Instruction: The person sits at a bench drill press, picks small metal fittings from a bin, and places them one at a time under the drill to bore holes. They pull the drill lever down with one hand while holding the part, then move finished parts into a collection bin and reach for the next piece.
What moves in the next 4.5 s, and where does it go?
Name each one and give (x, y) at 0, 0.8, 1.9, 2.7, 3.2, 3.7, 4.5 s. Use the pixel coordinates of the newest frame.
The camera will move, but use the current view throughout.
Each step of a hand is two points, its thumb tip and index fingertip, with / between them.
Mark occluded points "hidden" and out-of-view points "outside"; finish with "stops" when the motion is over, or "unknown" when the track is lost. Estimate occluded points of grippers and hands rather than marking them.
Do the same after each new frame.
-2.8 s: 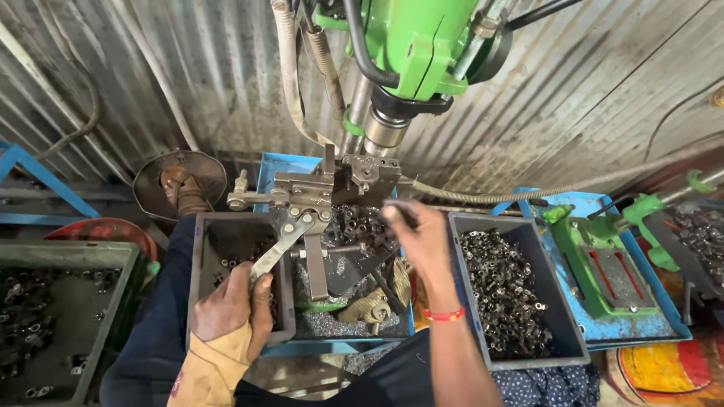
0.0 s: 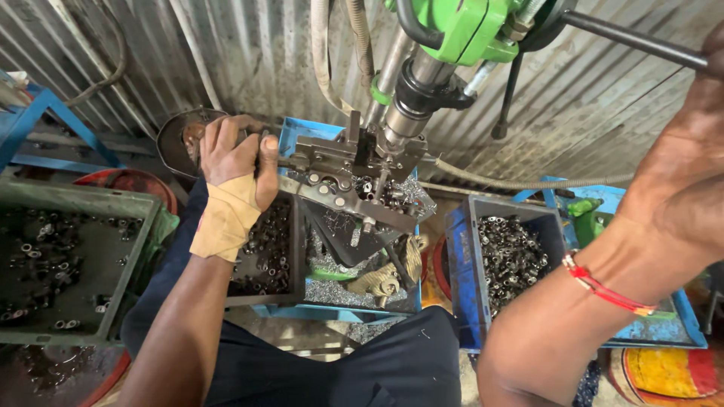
silver toggle clamp lever: (283, 183) (284, 183) (291, 219) (291, 219) (284, 183) stops
black drill press feed handle: hidden (598, 82) outside outside outside outside (615, 48)
left hand: (273, 142)/(265, 143) (273, 140)/(266, 140) (280, 247)/(269, 231) (281, 244)/(269, 232) (275, 156)/(269, 144) (279, 148)/(271, 143) (278, 148)/(270, 144)

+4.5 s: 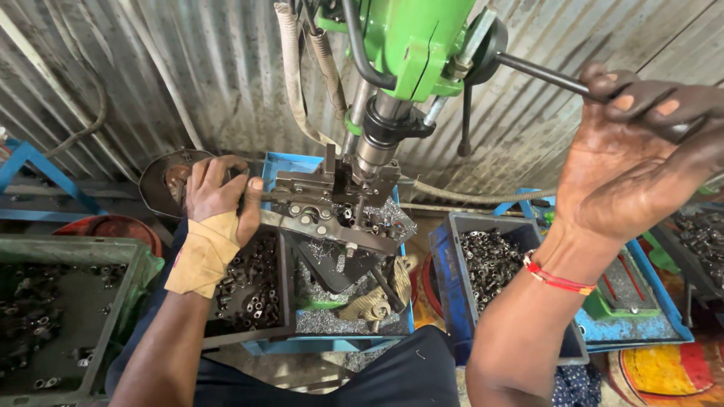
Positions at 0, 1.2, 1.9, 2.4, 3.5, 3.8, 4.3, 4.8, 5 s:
silver toggle clamp lever: (267, 217) (276, 251) (272, 253) (274, 252) (269, 217) stops
black drill press feed handle: (549, 77) (536, 16) (536, 16) (536, 16) (581, 16) (562, 62) (552, 77) (544, 87) (528, 107)
small metal fitting: hidden hidden (354, 263) (360, 207) hidden hidden hidden hidden hidden
left hand: (259, 185)/(251, 181) (266, 282)/(255, 266) (264, 279)/(254, 268) (265, 277)/(256, 269) (265, 185)/(252, 188) stops
right hand: outside/(666, 111) (386, 194)/(375, 196) (346, 266)/(348, 258) (366, 219)/(371, 202) outside outside/(669, 74) outside/(669, 116) outside/(646, 152) (697, 195)/(610, 183)

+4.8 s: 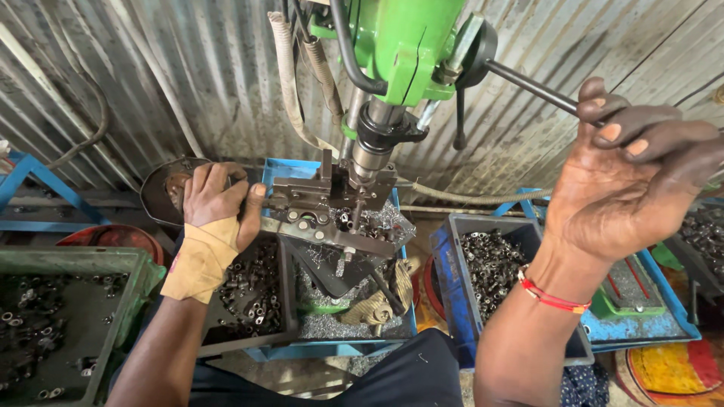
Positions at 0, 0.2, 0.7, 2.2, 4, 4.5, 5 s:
silver toggle clamp lever: (267, 224) (267, 223) (274, 259) (273, 259) (281, 204) (282, 203) (267, 224)
black drill press feed handle: (535, 88) (520, 109) (534, 15) (534, 15) hidden hidden (525, 78)
left hand: (262, 191)/(248, 194) (260, 190)/(249, 191) (267, 284)/(255, 271) (267, 281)/(256, 280) (278, 188)/(270, 184) (279, 186)/(271, 183) (263, 201)/(258, 192)
right hand: outside/(637, 151) (689, 192)/(603, 183) (408, 199)/(402, 197) (372, 212)/(370, 206) unknown

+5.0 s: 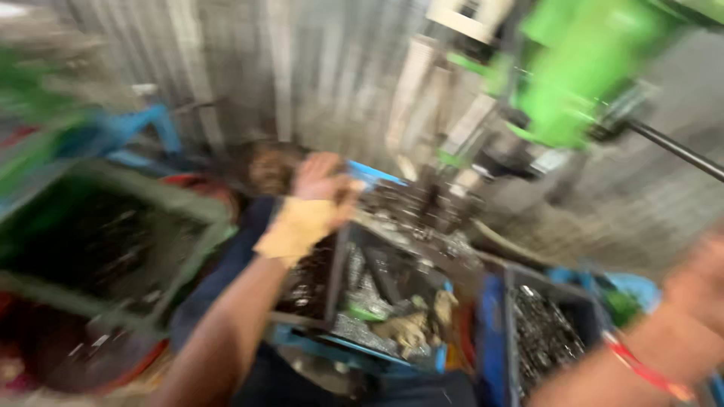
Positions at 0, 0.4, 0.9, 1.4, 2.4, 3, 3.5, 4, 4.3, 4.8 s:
silver toggle clamp lever: (353, 215) (355, 214) (350, 237) (351, 245) (350, 246) (351, 247) (359, 212) (354, 212) stops
black drill press feed handle: (677, 149) (693, 161) (722, 92) (722, 92) (722, 92) (722, 92) (722, 92) (718, 117) (715, 134) (703, 149)
small metal fitting: hidden hidden hidden hidden (442, 268) (434, 217) hidden hidden hidden hidden
left hand: (356, 193)/(355, 184) (356, 185)/(349, 184) (332, 241)/(332, 217) (338, 266)/(329, 257) (339, 268)/(329, 259) (340, 269)/(330, 261) (358, 185)/(355, 173) (358, 183)/(348, 182) stops
right hand: outside outside (532, 240)/(525, 238) (437, 257)/(431, 261) (435, 274)/(445, 258) (447, 236)/(442, 223) (556, 189)/(549, 180) unknown

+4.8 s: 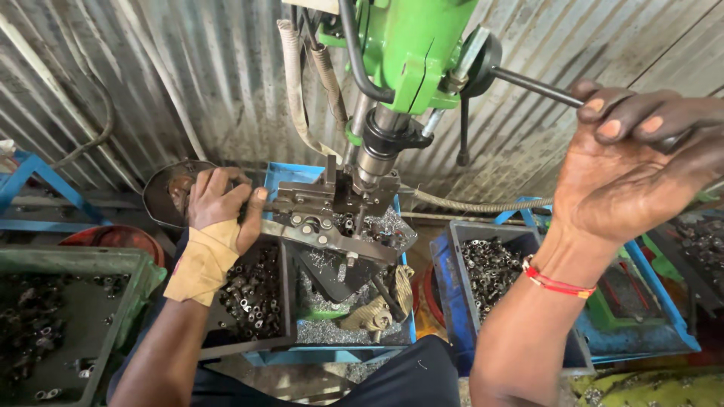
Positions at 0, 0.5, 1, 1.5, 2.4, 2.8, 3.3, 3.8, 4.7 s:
silver toggle clamp lever: (268, 227) (268, 227) (269, 251) (273, 264) (275, 260) (276, 262) (270, 230) stops
black drill press feed handle: (542, 88) (539, 99) (533, 31) (533, 31) (533, 31) (533, 31) (533, 31) (558, 25) (541, 93)
small metal fitting: hidden hidden hidden hidden (373, 239) (365, 210) hidden hidden hidden
left hand: (262, 194)/(252, 196) (262, 193)/(252, 195) (250, 256)/(245, 230) (267, 288)/(257, 281) (266, 288)/(254, 281) (267, 289)/(253, 281) (258, 205)/(252, 188) (266, 195)/(256, 196) (266, 195)/(254, 196)
right hand: outside/(651, 111) outside/(640, 152) (499, 180)/(490, 188) (364, 271)/(362, 279) (388, 241)/(381, 232) (374, 218)/(375, 206) (462, 158)/(455, 160) outside outside/(681, 104)

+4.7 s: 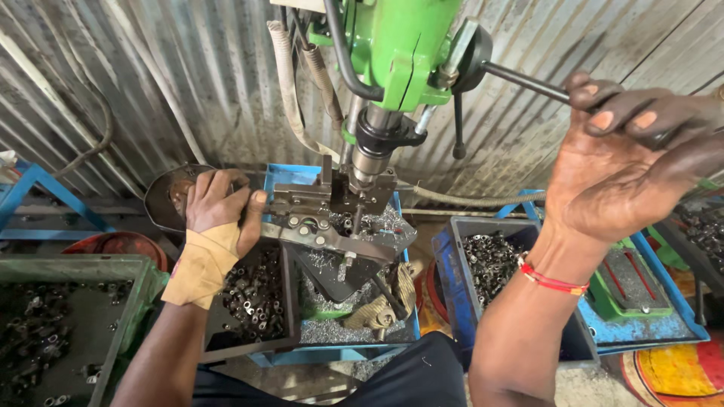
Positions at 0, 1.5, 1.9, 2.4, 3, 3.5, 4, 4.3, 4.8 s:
silver toggle clamp lever: (268, 230) (274, 264) (274, 264) (274, 263) (274, 265) (272, 260) (266, 238) (266, 239) (269, 229)
black drill press feed handle: (532, 85) (514, 26) stops
small metal fitting: hidden hidden (367, 250) (381, 235) (357, 213) (357, 203) hidden hidden hidden
left hand: (263, 198)/(251, 199) (268, 291)/(256, 280) (269, 291)/(254, 277) (268, 292)/(256, 279) (270, 291)/(259, 281) (263, 284)/(252, 275) (255, 217)/(253, 196) (254, 219)/(252, 199) (258, 193)/(249, 189)
right hand: outside/(676, 91) (385, 225)/(379, 227) (362, 251)/(367, 244) (376, 243)/(385, 228) (371, 227)/(372, 212) (370, 211)/(374, 201) (408, 188)/(403, 189) (375, 203)/(362, 203) (451, 154)/(448, 159)

